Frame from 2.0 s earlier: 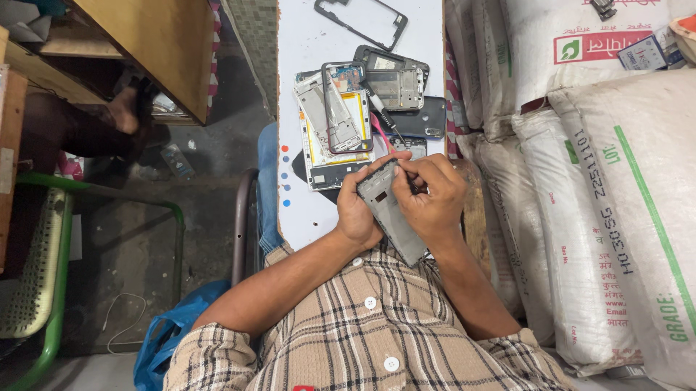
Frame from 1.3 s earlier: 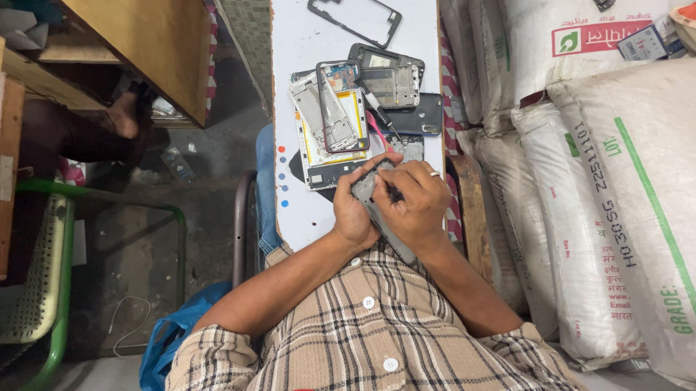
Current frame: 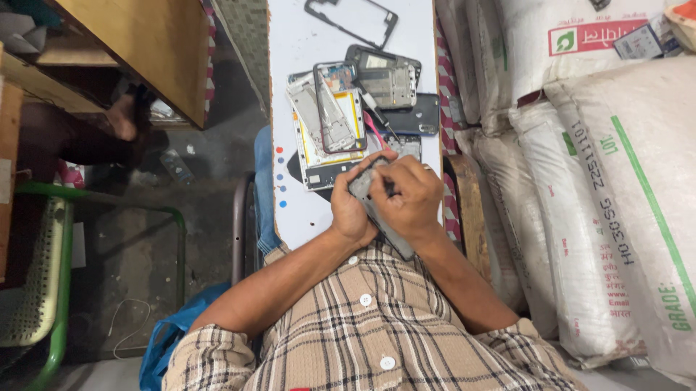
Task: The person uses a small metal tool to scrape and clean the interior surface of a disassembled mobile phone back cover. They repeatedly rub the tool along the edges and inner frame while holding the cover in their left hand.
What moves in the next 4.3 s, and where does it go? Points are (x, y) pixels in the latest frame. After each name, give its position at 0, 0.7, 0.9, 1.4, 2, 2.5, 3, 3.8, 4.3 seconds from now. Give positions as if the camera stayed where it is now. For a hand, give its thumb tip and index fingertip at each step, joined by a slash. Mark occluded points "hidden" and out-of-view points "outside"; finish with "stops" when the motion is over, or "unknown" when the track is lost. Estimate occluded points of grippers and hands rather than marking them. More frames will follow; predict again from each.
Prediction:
small dark metal scraping tool: (388, 187) (406, 183) (410, 172) hidden hidden hidden hidden hidden hidden
left hand: (355, 168)/(390, 154) (344, 160)/(384, 149) (317, 153)/(384, 147) (342, 161)/(383, 156) (360, 150)/(384, 144) (361, 148)/(382, 144) (352, 155)/(381, 141) (362, 150)/(381, 142) (364, 152)/(379, 142)
right hand: (374, 176)/(378, 171) (386, 176)/(389, 170) (418, 166)/(421, 163) (414, 169)/(419, 164) (417, 181)/(418, 174) (412, 183)/(414, 175) stops

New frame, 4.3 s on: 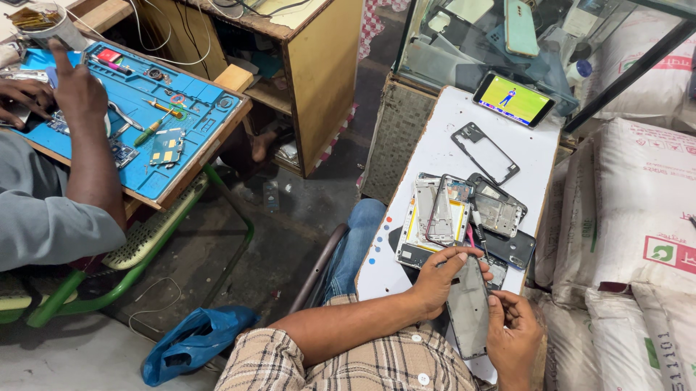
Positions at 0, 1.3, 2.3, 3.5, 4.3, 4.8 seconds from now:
grey metal phone cover frame: (469, 306) (470, 300) (468, 301) (472, 301) (483, 308) (490, 338)
left hand: (464, 255)/(480, 254) (457, 248)/(472, 247) (459, 252)/(474, 249) (472, 264)/(481, 251) (467, 256)/(486, 266) (484, 292)/(504, 348)
right hand: (492, 299)/(496, 293) (494, 299)/(498, 293) (493, 300)/(496, 294) (498, 299)/(500, 293) (514, 303)/(519, 298) (520, 321)/(524, 317)

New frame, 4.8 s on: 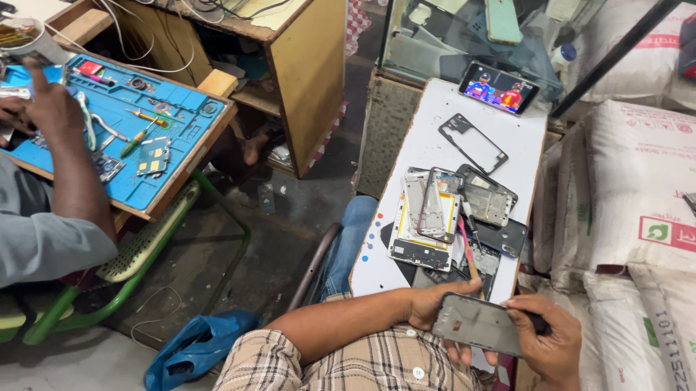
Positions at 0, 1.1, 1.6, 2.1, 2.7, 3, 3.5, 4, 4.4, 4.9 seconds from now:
grey metal phone cover frame: (483, 325) (484, 330) (476, 333) (467, 331) (463, 331) stops
small dark metal scraping tool: (535, 323) (550, 310) (540, 309) (531, 310) stops
left hand: (474, 280)/(497, 334) (491, 295)/(514, 333) (492, 291)/(512, 333) (484, 287)/(506, 327) (482, 287)/(501, 327) stops
right hand: (511, 306)/(514, 302) (536, 300)/(542, 295) (522, 296)/(528, 292) (514, 296)/(520, 291) (510, 295)/(518, 290) stops

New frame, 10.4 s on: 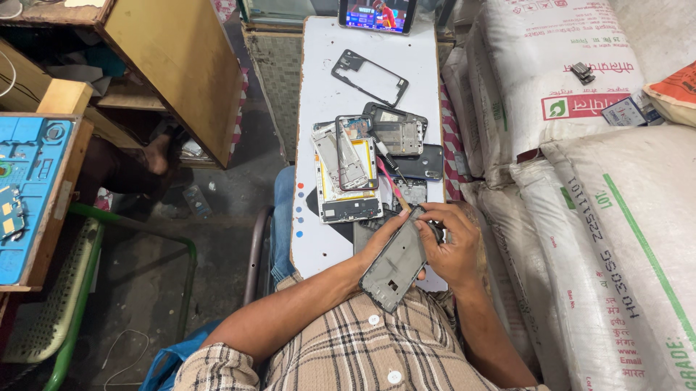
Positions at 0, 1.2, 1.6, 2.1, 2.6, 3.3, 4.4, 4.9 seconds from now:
small dark metal scraping tool: (435, 228) (433, 228) (433, 229) (434, 227) (435, 219) (427, 212) (425, 223) (420, 234)
right hand: (416, 221)/(424, 215) (416, 223)/(423, 216) (416, 222)/(422, 216) (417, 221)/(423, 214) (421, 211)/(428, 205) (414, 205)/(417, 197) (410, 218)/(414, 211) (403, 228)/(408, 221)

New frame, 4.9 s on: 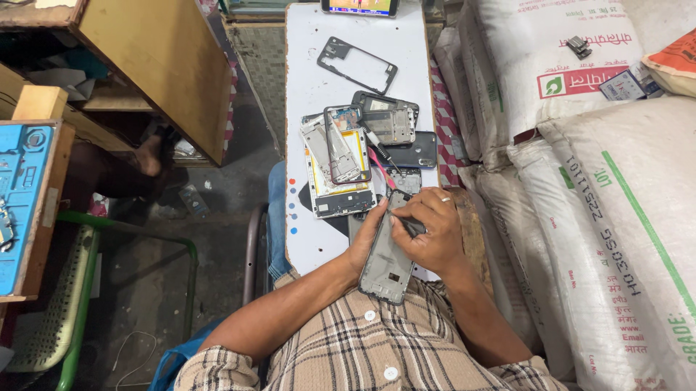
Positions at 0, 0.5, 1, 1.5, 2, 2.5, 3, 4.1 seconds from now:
left hand: (382, 200)/(418, 216) (383, 200)/(415, 215) (381, 200)/(414, 217) (381, 201)/(414, 218) (381, 200)/(412, 221) (390, 206)/(409, 216) (389, 210)/(407, 212) (381, 212)/(402, 209)
right hand: (393, 220)/(397, 212) (394, 219)/(398, 212) (393, 220)/(396, 213) (393, 221)/(395, 212) (391, 218)/(395, 211) (397, 217)/(393, 202) (389, 223)/(389, 205) (479, 284)/(477, 269)

